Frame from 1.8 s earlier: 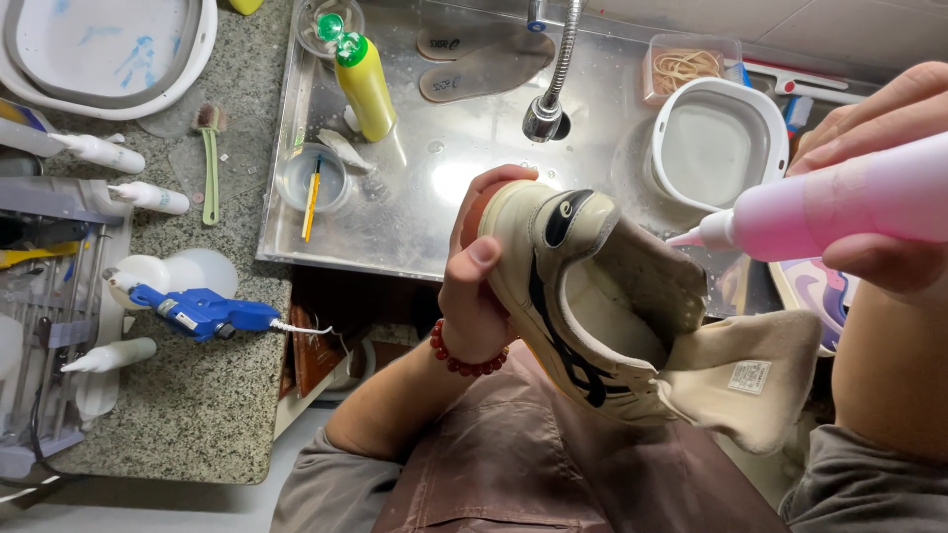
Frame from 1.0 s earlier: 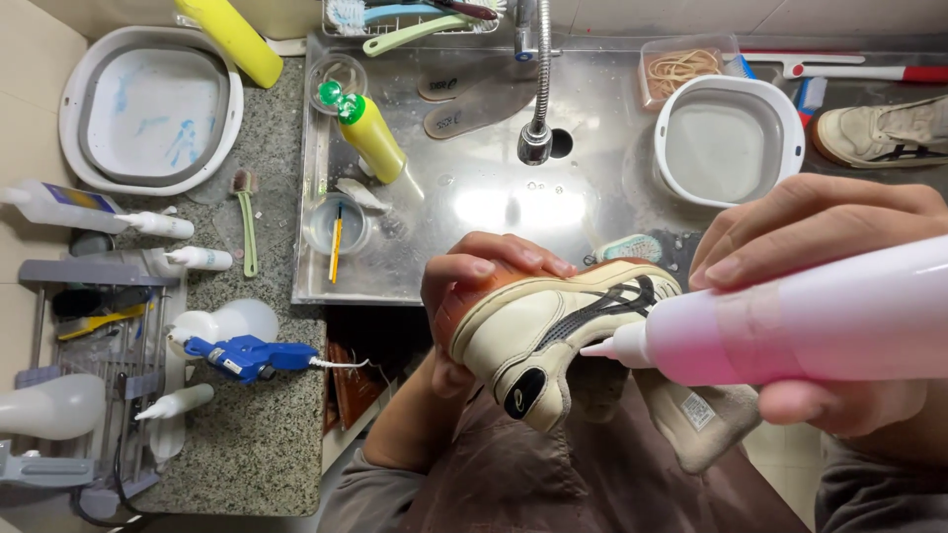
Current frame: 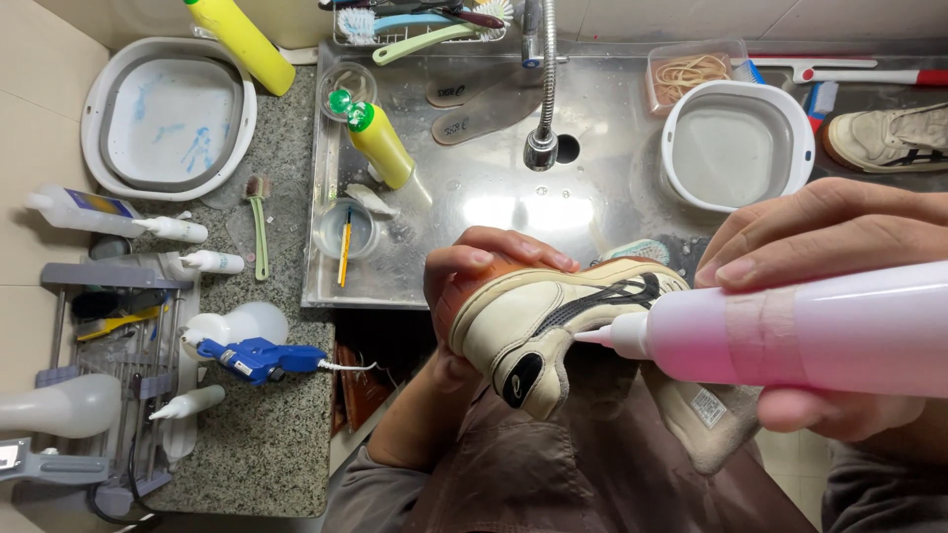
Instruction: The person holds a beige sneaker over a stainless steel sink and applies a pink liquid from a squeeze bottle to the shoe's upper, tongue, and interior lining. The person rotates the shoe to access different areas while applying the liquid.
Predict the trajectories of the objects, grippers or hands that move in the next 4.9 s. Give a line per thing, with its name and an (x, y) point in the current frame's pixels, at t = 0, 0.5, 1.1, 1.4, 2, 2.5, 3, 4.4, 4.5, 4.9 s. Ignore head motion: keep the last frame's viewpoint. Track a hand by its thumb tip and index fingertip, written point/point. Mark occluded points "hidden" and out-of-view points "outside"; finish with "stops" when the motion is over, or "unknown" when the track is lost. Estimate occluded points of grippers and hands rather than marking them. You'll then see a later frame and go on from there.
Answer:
beige sneaker with black stripes: (563, 318) (565, 314) (565, 308) (561, 302) (558, 306) (556, 307) (559, 310) (558, 296) stops
squeeze bottle of pink liquid: (800, 333) (803, 306) (825, 302) (817, 369) (789, 349) (791, 354) (790, 330) (790, 339) (792, 334) (805, 334)
left hand: (463, 374)/(484, 257) (461, 375)/(483, 254) (457, 375)/(469, 254) (487, 372)/(487, 259) (479, 364)/(480, 249) (479, 362)/(479, 250) (487, 366)/(484, 254) (485, 341)/(483, 228) (487, 340)/(485, 227) (492, 334)/(489, 225)
right hand: (781, 417)/(733, 261) (764, 377)/(744, 238) (831, 381)/(802, 236) (842, 466)/(792, 297) (816, 435)/(764, 276) (817, 445)/(768, 285) (808, 410)/(763, 261) (817, 422)/(783, 267) (803, 407)/(781, 274) (843, 404)/(811, 258)

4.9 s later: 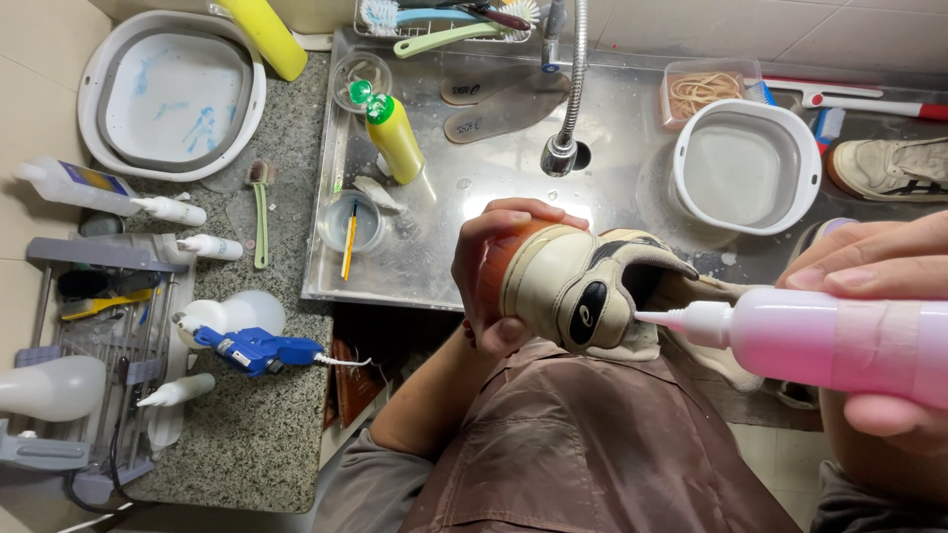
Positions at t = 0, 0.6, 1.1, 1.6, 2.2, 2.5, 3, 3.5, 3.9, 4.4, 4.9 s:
beige sneaker with black stripes: (595, 290) (598, 269) (594, 261) (596, 255) (589, 251) (581, 244) (583, 260) (638, 307) (661, 351) (681, 354) (682, 359)
squeeze bottle of pink liquid: (847, 343) (834, 328) (820, 317) (812, 311) (795, 300) (793, 285) (826, 283) (791, 225) (739, 189) (727, 207) (738, 206)
left hand: (522, 325)/(524, 215) (529, 299)/(520, 191) (530, 282)/(519, 184) (535, 274)/(520, 188) (530, 263)/(512, 181) (517, 258)/(503, 176) (472, 272)/(494, 171) (488, 229)/(555, 181) (508, 232)/(583, 199) (530, 231)/(587, 213) (535, 229)/(586, 217)
right hand: (884, 415)/(858, 269) (863, 403)/(853, 263) (813, 374)/(827, 251) (804, 376)/(814, 244) (742, 344)/(763, 238) (715, 321)/(734, 230) (770, 334)/(768, 252) (733, 296)/(745, 184) (679, 252)/(699, 143) (666, 247)/(687, 156) (691, 247)/(725, 153)

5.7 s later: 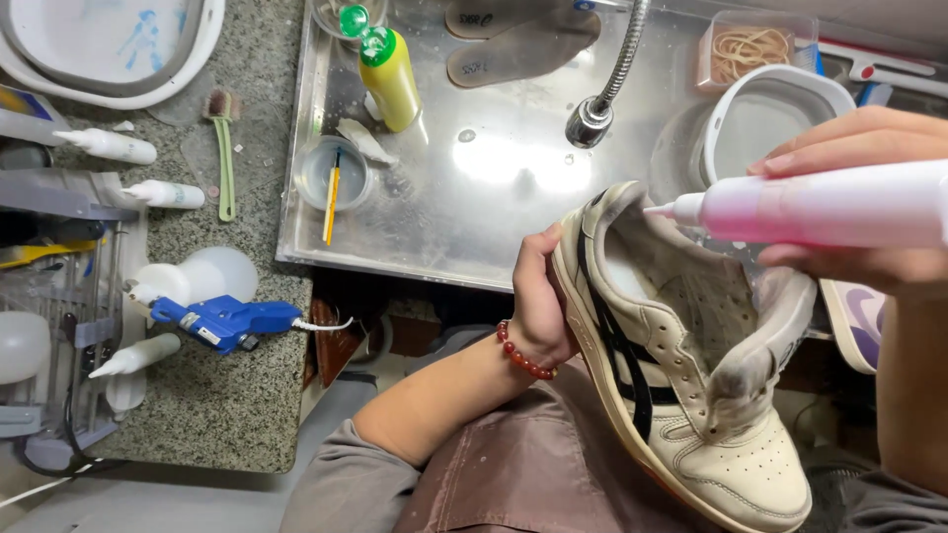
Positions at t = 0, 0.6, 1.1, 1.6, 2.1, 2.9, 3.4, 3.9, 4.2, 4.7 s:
beige sneaker with black stripes: (674, 355) (664, 368) (643, 342) (645, 346) (649, 351) (639, 338) (630, 325) (615, 325) (595, 317) (593, 319)
squeeze bottle of pink liquid: (822, 207) (766, 246) (802, 291) (817, 302) (804, 320) (827, 338) (835, 353) (802, 347) (767, 338) (766, 328)
left hand: (551, 228)/(613, 216) (551, 242)/(614, 240) (533, 248)/(564, 218) (535, 267)/(560, 225) (541, 269)/(566, 228) (549, 313)/(547, 236) (547, 359)/(528, 248) (526, 361)/(516, 247) (499, 335)/(506, 235) (478, 324)/(503, 229)
right hand: (747, 257)/(773, 185) (708, 276)/(718, 208) (733, 320)/(736, 252) (738, 328)/(757, 253) (735, 340)/(747, 276) (747, 358)/(765, 286) (752, 366)/(767, 293) (722, 369)/(729, 287) (704, 353)/(702, 286) (693, 349)/(707, 277)

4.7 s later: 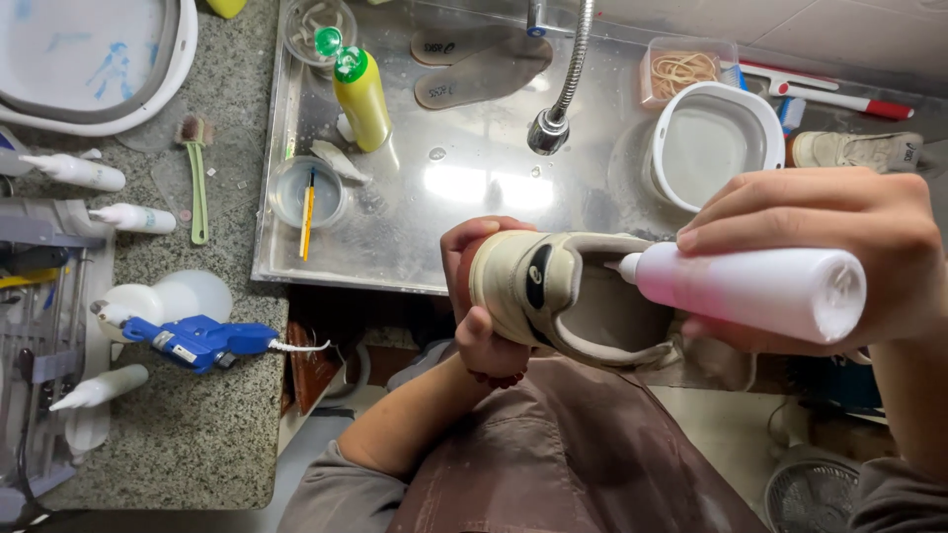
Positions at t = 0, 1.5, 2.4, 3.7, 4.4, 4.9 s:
beige sneaker with black stripes: (585, 301) (581, 267) (549, 260) (546, 265) (555, 260) (567, 274)
squeeze bottle of pink liquid: (744, 286) (692, 249) (827, 334) (860, 349) (757, 304) (780, 329)
left hand: (476, 311)/(493, 224) (574, 292)/(547, 212) (509, 284)/(525, 225) (508, 261)/(560, 220) (517, 251)/(589, 221) (531, 238)/(586, 240)
right hand: (680, 314)/(687, 244) (750, 261)/(663, 243) (838, 380)/(789, 297) (850, 379)/(832, 316) (788, 327)/(755, 275) (810, 343)/(773, 311)

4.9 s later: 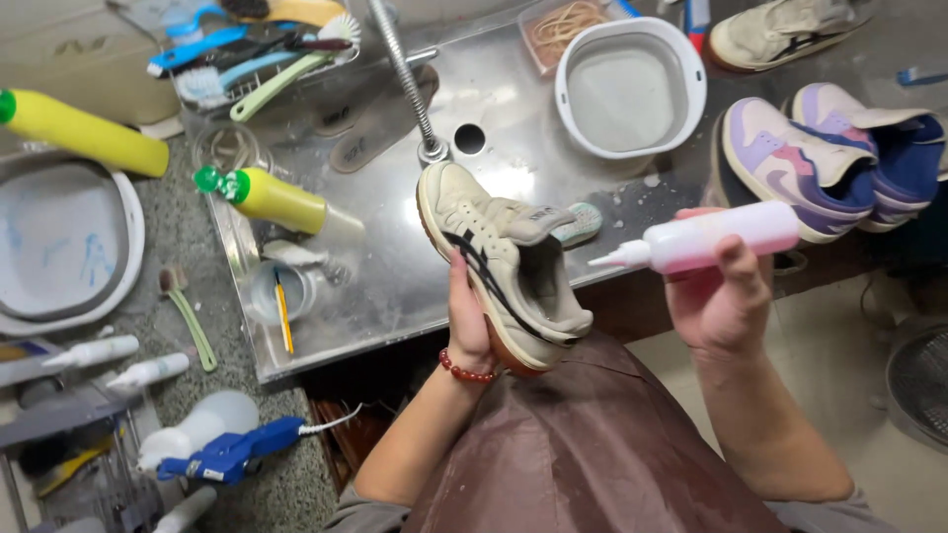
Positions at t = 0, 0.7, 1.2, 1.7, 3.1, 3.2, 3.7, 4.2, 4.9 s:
beige sneaker with black stripes: (501, 266) (481, 267) (486, 270) (496, 281) (483, 276) (482, 277) (475, 277) (458, 259) (462, 227)
squeeze bottle of pink liquid: (708, 240) (660, 288) (659, 273) (692, 254) (706, 327) (709, 330) (727, 359) (750, 345) (729, 339)
left hand: (449, 250)/(509, 227) (422, 265)/(488, 245) (429, 268)/(504, 253) (433, 268)/(500, 247) (429, 314)/(474, 264) (426, 317)/(481, 269) (417, 343)/(489, 279) (406, 304)/(477, 240) (401, 244)/(477, 175)
right hand: (736, 244)/(700, 224) (648, 318)/(628, 270) (635, 299)/(628, 252) (691, 287)/(687, 213) (673, 369)/(662, 284) (677, 375)/(666, 288) (698, 409)/(681, 312) (726, 391)/(708, 294) (691, 388)/(684, 309)

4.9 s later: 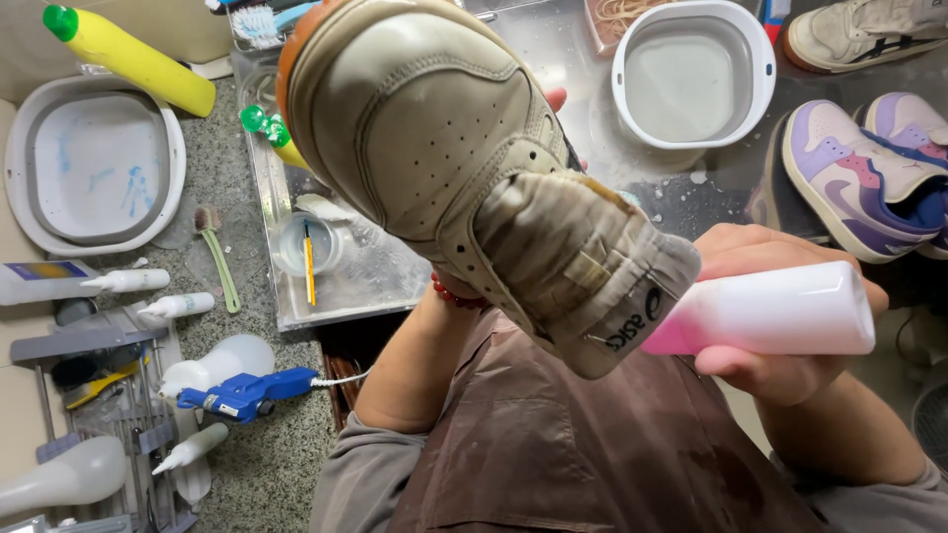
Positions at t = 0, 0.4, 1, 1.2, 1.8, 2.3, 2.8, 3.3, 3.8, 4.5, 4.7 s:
beige sneaker with black stripes: (489, 185) (510, 159) (520, 182) (518, 190) (516, 201) (515, 203) (510, 207) (509, 205) (510, 202) (492, 197) (481, 191)
squeeze bottle of pink liquid: (755, 314) (788, 317) (789, 302) (777, 296) (777, 278) (791, 265) (794, 259) (783, 281) (810, 269) (773, 304) (783, 307)
left hand: (426, 195)/(510, 134) (445, 208)/(510, 154) (456, 207)/(519, 159) (456, 213)/(493, 163) (457, 223)/(501, 170) (456, 233)/(477, 173) (456, 236)/(450, 176) (455, 240)/(450, 177) (462, 241)/(451, 180) (438, 228)/(452, 170) (426, 220)/(465, 172)
right hand: (709, 360)/(712, 281) (754, 382)/(742, 264) (791, 353)/(790, 238) (775, 352)/(783, 233) (787, 335)/(780, 219) (827, 330)/(809, 245) (864, 340)/(799, 289) (810, 350)/(789, 225) (847, 329)/(806, 224) (748, 354)/(772, 245) (753, 360)/(779, 250)

